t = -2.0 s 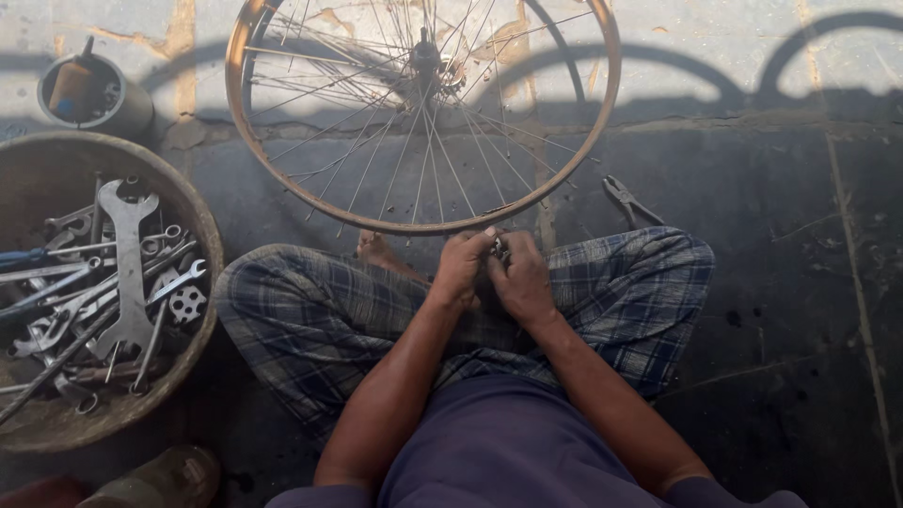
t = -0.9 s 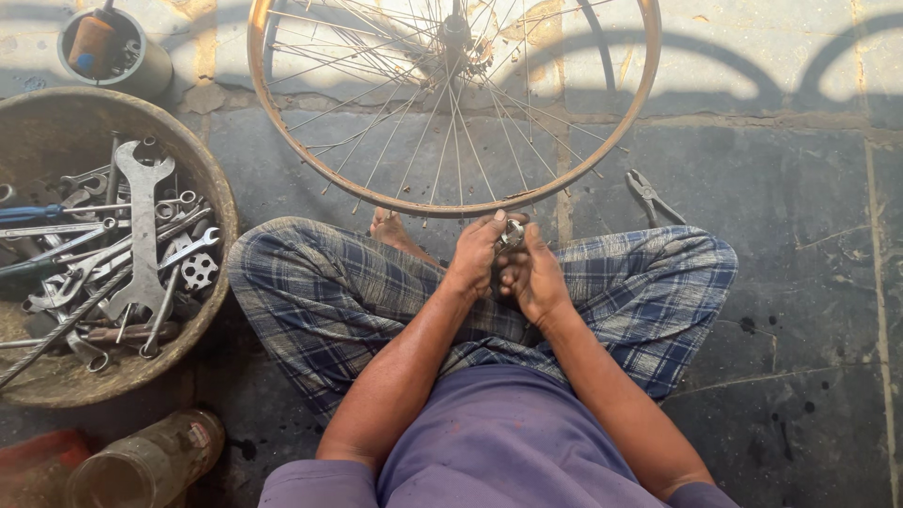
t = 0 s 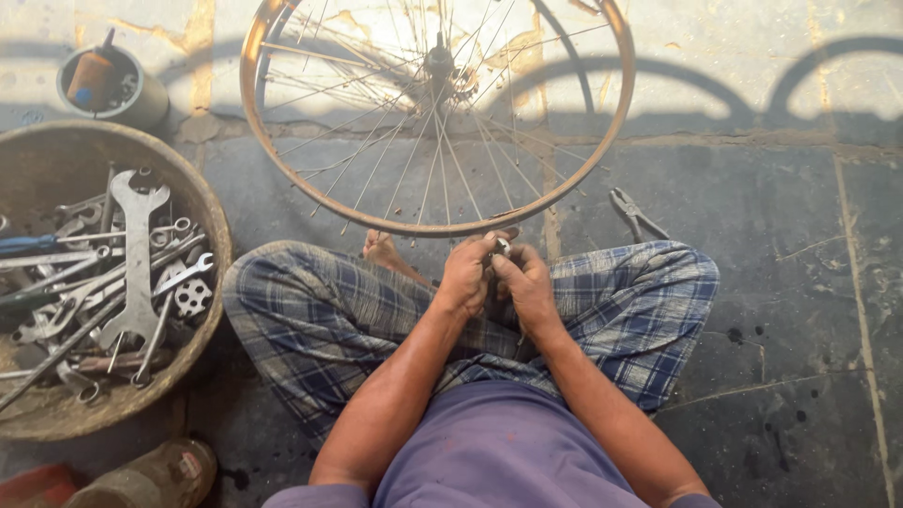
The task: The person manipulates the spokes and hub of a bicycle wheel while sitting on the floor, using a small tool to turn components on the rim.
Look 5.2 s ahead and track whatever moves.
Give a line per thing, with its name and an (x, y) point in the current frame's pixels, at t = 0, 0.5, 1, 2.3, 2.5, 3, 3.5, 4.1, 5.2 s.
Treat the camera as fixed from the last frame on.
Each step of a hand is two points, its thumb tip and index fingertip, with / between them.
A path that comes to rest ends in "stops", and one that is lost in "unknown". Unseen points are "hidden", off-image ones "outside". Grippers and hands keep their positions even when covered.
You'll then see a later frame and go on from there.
rusty spoked bicycle wheel: (439, 68) (442, 73) (445, 70) (449, 62) (448, 64) (447, 65) (454, 57) (446, 63) (445, 49)
left hand: (491, 234)/(508, 235) (487, 229)/(509, 236) (494, 230)/(507, 237) (501, 229)/(512, 229) (500, 228)/(512, 229) (491, 223)/(506, 229) (502, 226)/(517, 229) (495, 222)/(509, 229) (483, 217)/(500, 226)
right hand: (500, 254)/(498, 253) (514, 242)/(494, 258) (497, 257)/(504, 248) (533, 236)/(500, 262) (529, 234)/(501, 243) (492, 249)/(503, 241) (538, 234)/(499, 257) (508, 248)/(508, 242) (500, 243)/(503, 237)

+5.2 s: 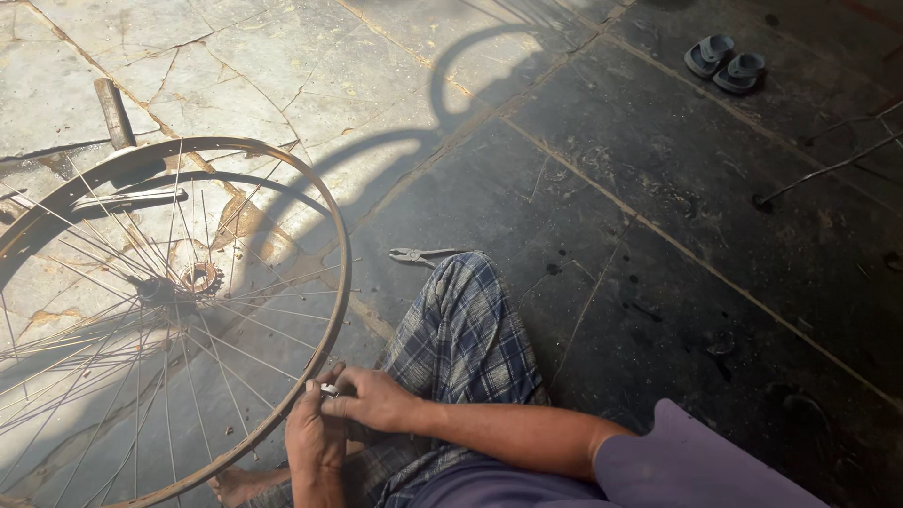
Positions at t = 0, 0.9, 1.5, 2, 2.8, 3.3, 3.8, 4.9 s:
right hand: (329, 399)/(333, 388) (327, 399)/(332, 388) (320, 383)/(328, 385) (319, 381)/(323, 396) (332, 411)/(334, 396) (323, 380)/(326, 411) (332, 397)/(331, 386) (325, 404)/(328, 394)

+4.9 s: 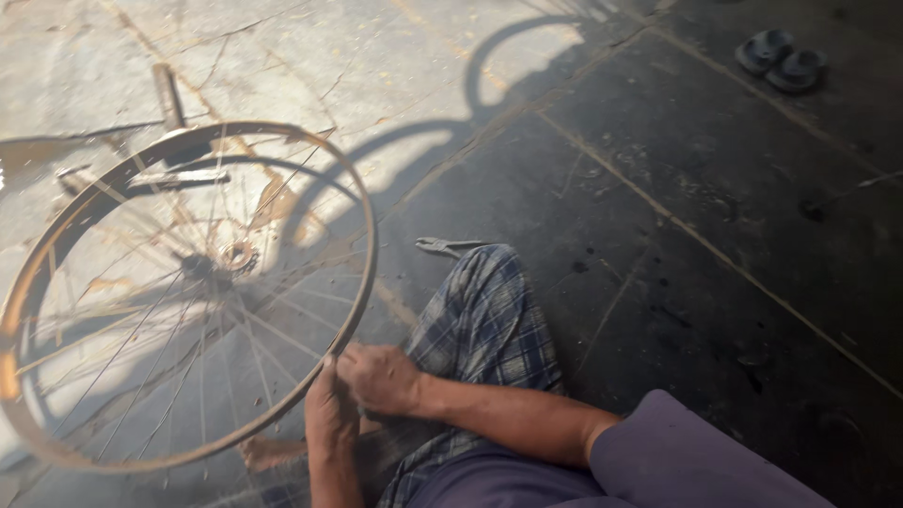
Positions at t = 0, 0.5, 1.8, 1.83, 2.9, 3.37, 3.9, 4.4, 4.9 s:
rusty spoked bicycle wheel: (193, 281) (191, 278) (189, 291) (189, 290) (195, 292) (196, 295) (201, 302) stops
small round metal spoke wrench: hidden (348, 369) (350, 381) (351, 382) (351, 391) (354, 395) stops
left hand: (330, 356)/(342, 355) (330, 357)/(350, 349) (336, 371)/(350, 364) (336, 369)/(352, 362) (340, 378)/(355, 367) (336, 377)/(359, 368) (353, 380)/(363, 374) stops
right hand: (348, 380)/(351, 370) (353, 349)/(343, 383) (350, 369)/(352, 385) (352, 363)/(352, 390) (355, 402)/(355, 386) (348, 380)/(348, 396) (361, 411)/(361, 393) (357, 379)/(361, 405) (360, 403)/(356, 395)

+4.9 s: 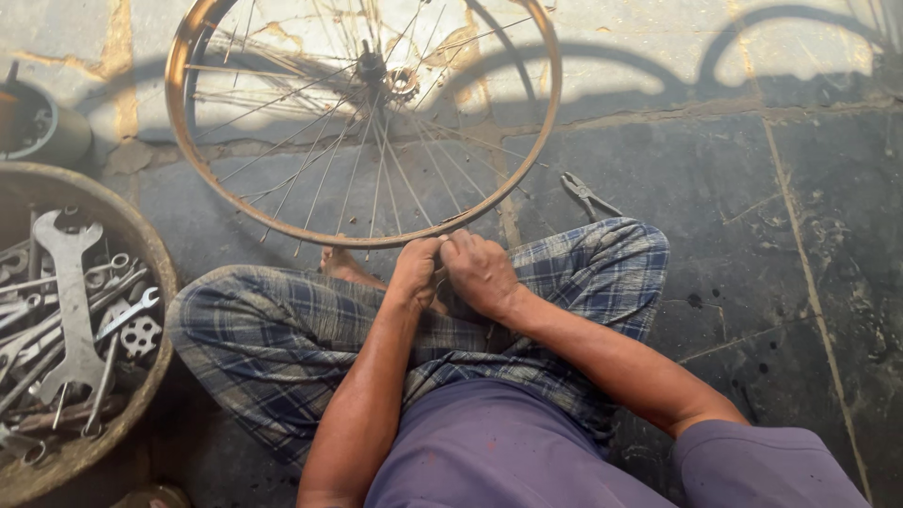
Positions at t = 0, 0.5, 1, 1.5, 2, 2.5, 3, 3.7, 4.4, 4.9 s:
rusty spoked bicycle wheel: (367, 78) (362, 108) (368, 112) (368, 120) (365, 119) (370, 119) (400, 161) (368, 75) (360, 64) (357, 55)
left hand: (442, 237)/(452, 237) (441, 232)/(458, 238) (434, 219)/(455, 233) (448, 233)/(462, 235) (444, 227)/(459, 233) (447, 233)/(458, 230) (441, 216)/(459, 218) (449, 233)/(463, 229) (434, 216)/(444, 218) (436, 217)/(450, 216)
right hand: (450, 259)/(453, 250) (462, 237)/(439, 263) (450, 253)/(453, 250) (467, 244)/(462, 253) (445, 252)/(451, 253) (443, 262)/(450, 249) (450, 251)/(451, 249) (461, 257)/(454, 262) (435, 248)/(435, 250) (442, 236)/(436, 241)

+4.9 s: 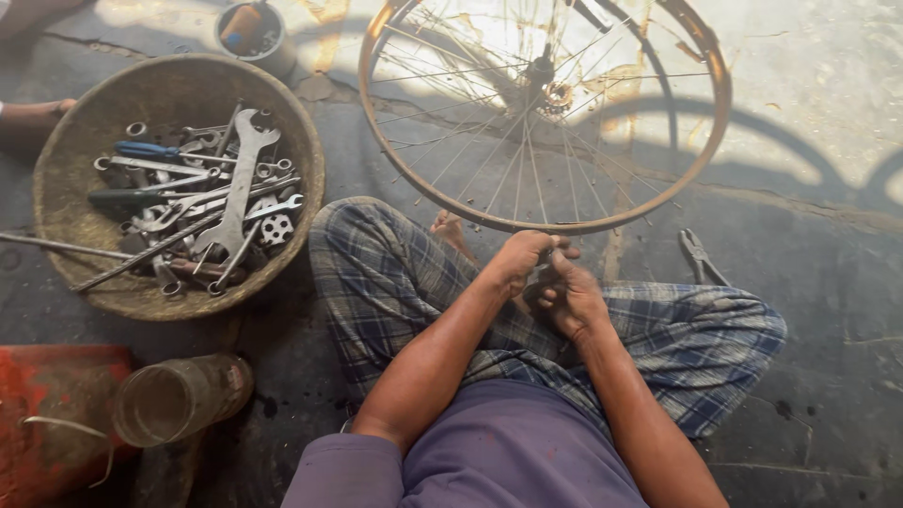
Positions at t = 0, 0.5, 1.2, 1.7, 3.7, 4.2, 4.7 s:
right hand: (555, 256)/(548, 259) (564, 252)/(552, 253) (545, 250)/(558, 239) (572, 235)/(541, 255) unknown

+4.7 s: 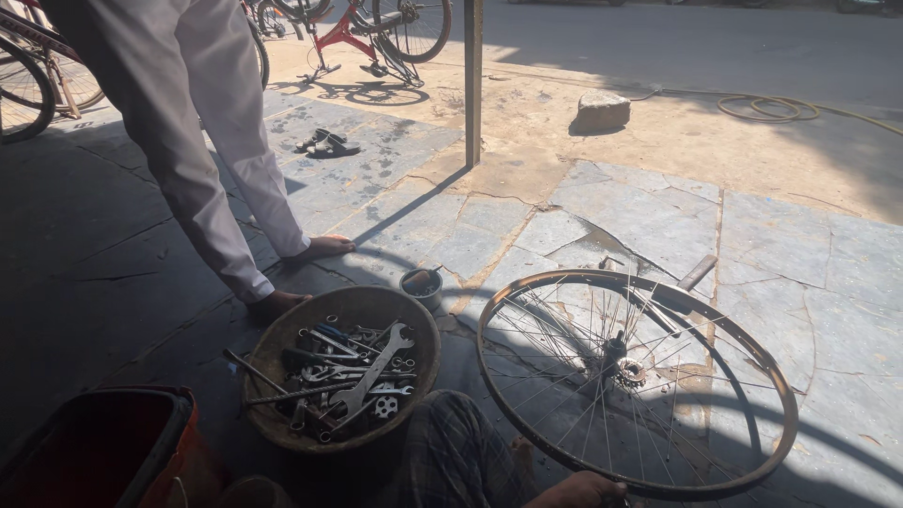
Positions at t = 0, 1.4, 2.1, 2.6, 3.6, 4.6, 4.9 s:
rusty spoked bicycle wheel: (626, 370) (617, 483) (619, 484) (610, 481) (615, 481) (642, 381) (638, 380)
left hand: (635, 480)/(645, 499) outside outside outside outside outside outside
right hand: (629, 474)/(621, 475) outside outside outside outside outside/(569, 477) outside

